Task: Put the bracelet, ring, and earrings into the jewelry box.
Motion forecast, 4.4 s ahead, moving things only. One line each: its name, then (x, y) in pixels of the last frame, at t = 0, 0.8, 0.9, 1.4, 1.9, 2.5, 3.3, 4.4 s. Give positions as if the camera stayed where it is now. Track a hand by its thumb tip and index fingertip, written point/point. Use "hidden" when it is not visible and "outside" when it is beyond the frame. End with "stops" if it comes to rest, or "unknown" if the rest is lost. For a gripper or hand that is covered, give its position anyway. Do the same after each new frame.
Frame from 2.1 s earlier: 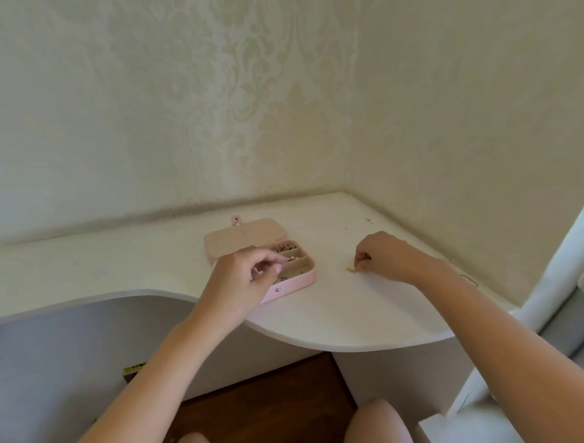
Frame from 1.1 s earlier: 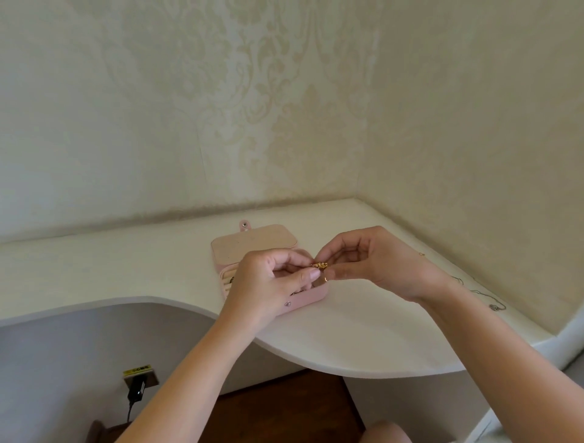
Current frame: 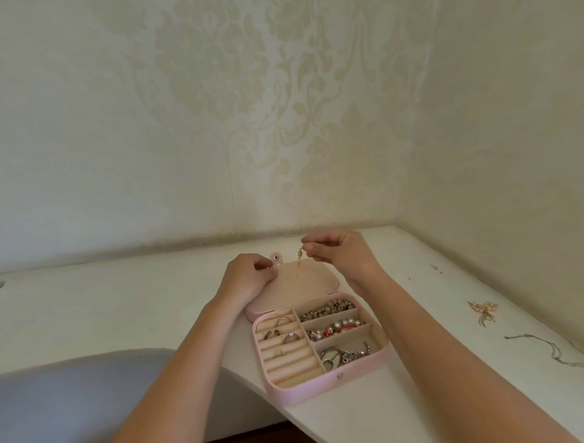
pink jewelry box: (310, 331) (318, 319) (320, 317) (301, 332) (296, 338) (304, 333) (309, 331) (325, 329)
gold drop earring: (299, 258) (302, 264) (304, 264) (263, 289) (263, 293) (264, 293) stops
left hand: (274, 266)/(273, 262) (273, 225)/(270, 233) (263, 233)/(269, 240) (254, 277)/(266, 284) (255, 279)/(255, 302) (256, 267)/(262, 282) (257, 266)/(269, 273) (262, 270)/(267, 276)
right hand: (305, 249)/(303, 242) (303, 254)/(302, 248) (304, 251)/(303, 244) (268, 271)/(279, 259) (267, 273)/(282, 275) (268, 271)/(278, 277) (267, 270)/(278, 276) (325, 228)/(324, 240)

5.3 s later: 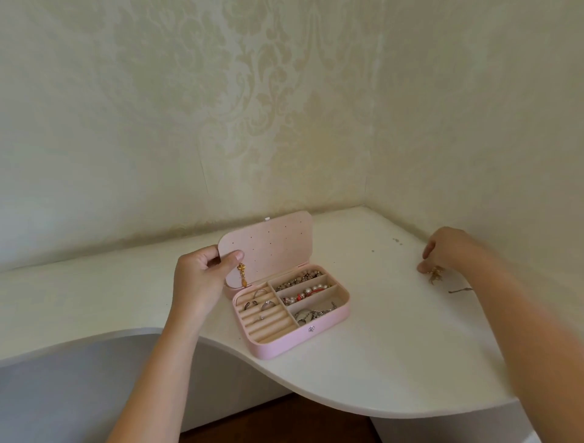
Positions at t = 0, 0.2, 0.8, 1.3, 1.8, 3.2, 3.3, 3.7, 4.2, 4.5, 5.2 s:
gold flower tassel earring: (434, 274) (434, 275) (370, 237) (275, 227) (251, 234) (264, 239) (264, 239) (262, 242) hidden hidden hidden
left hand: (239, 253)/(242, 252) (241, 253)/(242, 251) (237, 244)/(240, 253) (232, 239)/(236, 261) (233, 240)/(232, 263) (243, 243)/(251, 245) (245, 241)/(252, 244) (243, 244)/(250, 247) (239, 241)/(249, 246) (228, 246)/(228, 220) (234, 249)/(232, 231)
right hand: (417, 273)/(429, 261) (416, 278)/(427, 268) (362, 223)/(358, 222) (261, 216)/(259, 216) (257, 235)/(251, 230) (252, 248)/(264, 234) (253, 249)/(262, 237) (249, 252)/(253, 244) (252, 245)/(252, 246) (256, 241)/(256, 239) (255, 239)/(256, 239)

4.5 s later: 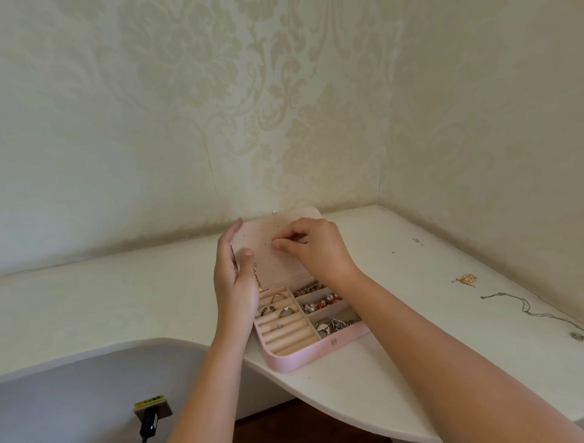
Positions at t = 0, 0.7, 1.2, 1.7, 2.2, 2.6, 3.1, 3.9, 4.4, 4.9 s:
gold flower tassel earring: hidden hidden hidden (271, 261) (283, 268) stops
gold flower tassel earring: (466, 279) (466, 279) (466, 279) (466, 279) (466, 279) (460, 276) (400, 253) (287, 245) (286, 254) (286, 256)
left hand: (243, 249)/(243, 220) (250, 252)/(247, 233) (254, 251)/(258, 249) (272, 242)/(267, 248) (274, 243)/(269, 241) (267, 242)/(267, 255) (264, 241)/(267, 255) (267, 240)/(268, 258) (266, 239)/(264, 260) (272, 242)/(269, 252)
right hand: (273, 243)/(273, 241) (272, 242)/(273, 241) (273, 246)/(276, 250) (284, 248)/(275, 247) (453, 273)/(434, 263) (466, 286)/(463, 277) (403, 256)/(403, 252) (292, 238)/(290, 231) (293, 242)/(302, 232) (285, 249)/(297, 240)

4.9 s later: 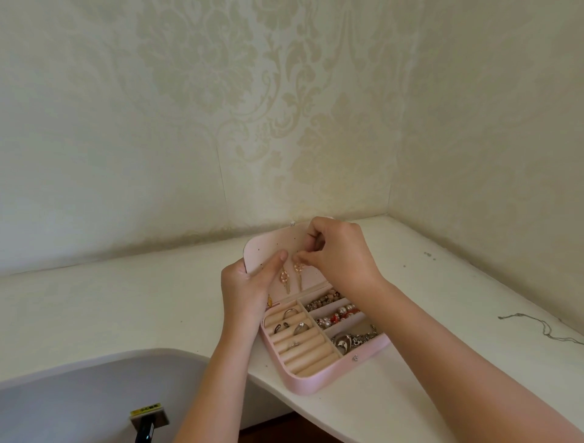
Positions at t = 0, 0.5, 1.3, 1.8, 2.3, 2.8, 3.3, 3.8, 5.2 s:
pink jewelry box: (315, 307) (313, 308) (316, 311) (318, 314) (327, 315) (337, 314) (340, 319) (346, 323) (344, 329)
gold flower tassel earring: (298, 269) (301, 272) (305, 278) (316, 279) (352, 289) (352, 289) (352, 289) (352, 289) hidden
thin silver pendant necklace: (545, 328) (545, 328) (545, 328) (545, 328) (558, 333) (571, 338) (549, 324) (473, 248) (423, 242)
left hand: (283, 252)/(279, 263) (289, 252)/(285, 264) (295, 259)/(293, 265) (299, 266)/(295, 261) (310, 259)/(307, 265) (325, 244)/(319, 241) (345, 250)/(343, 248) (363, 268)/(366, 264) (398, 213)/(404, 218)
right hand: (296, 260)/(309, 252) (299, 263)/(304, 244) (294, 268)/(304, 212) (305, 272)/(329, 264) (383, 217)/(375, 217) (535, 323)/(534, 313) (489, 269)/(495, 269) (470, 201)/(458, 193) (399, 195)/(394, 180)

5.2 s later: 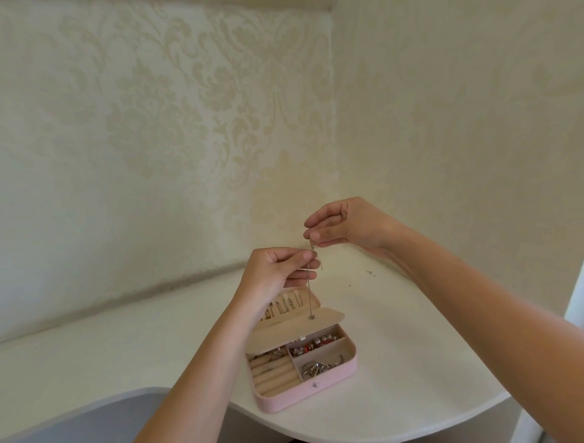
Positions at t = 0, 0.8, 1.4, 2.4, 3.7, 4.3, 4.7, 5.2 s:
thin silver pendant necklace: (311, 276) (312, 281) (321, 281) (291, 247) (293, 244) (286, 238) (293, 249) (297, 265)
left hand: (311, 252)/(317, 255) (311, 271)/(314, 273) (307, 256)/(313, 267) (276, 257)/(282, 265) (301, 309)/(289, 310) (302, 306)/(289, 309) (302, 297)/(290, 305) (301, 294)/(291, 301)
right hand: (310, 239)/(307, 228) (317, 247)/(312, 237) (328, 262)/(312, 263) (287, 217)/(284, 227) (281, 212)/(277, 219) (284, 206)/(276, 203) (288, 226)/(285, 219) (294, 243)/(290, 243)

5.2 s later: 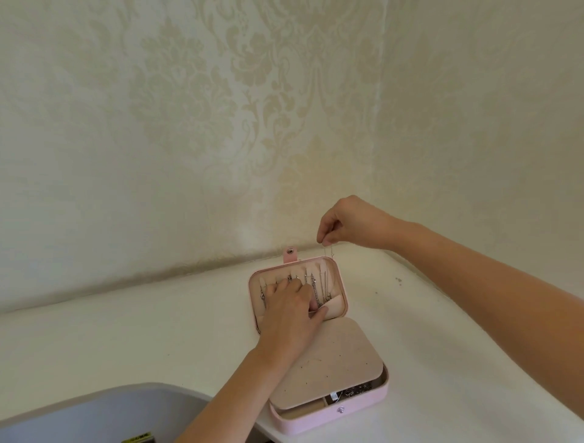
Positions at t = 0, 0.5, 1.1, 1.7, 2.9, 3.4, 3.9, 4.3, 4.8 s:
thin silver pendant necklace: (328, 269) (325, 281) (324, 280) (322, 289) (321, 281) (323, 281) (327, 285) stops
left hand: (328, 300)/(315, 306) (326, 306)/(313, 310) (323, 303)/(316, 318) (318, 301)/(312, 303) (318, 305)/(311, 319) (319, 304)/(312, 316) (327, 309)/(312, 317) (292, 274)/(257, 245) (278, 286)/(279, 289)
right hand: (325, 242)/(320, 242) (322, 259)/(317, 259) (319, 260)/(320, 259) (316, 271)/(314, 270) (320, 259)/(320, 255) (316, 260)/(316, 255) (318, 258)/(310, 254) (326, 292)/(315, 255) (347, 393)/(309, 324)

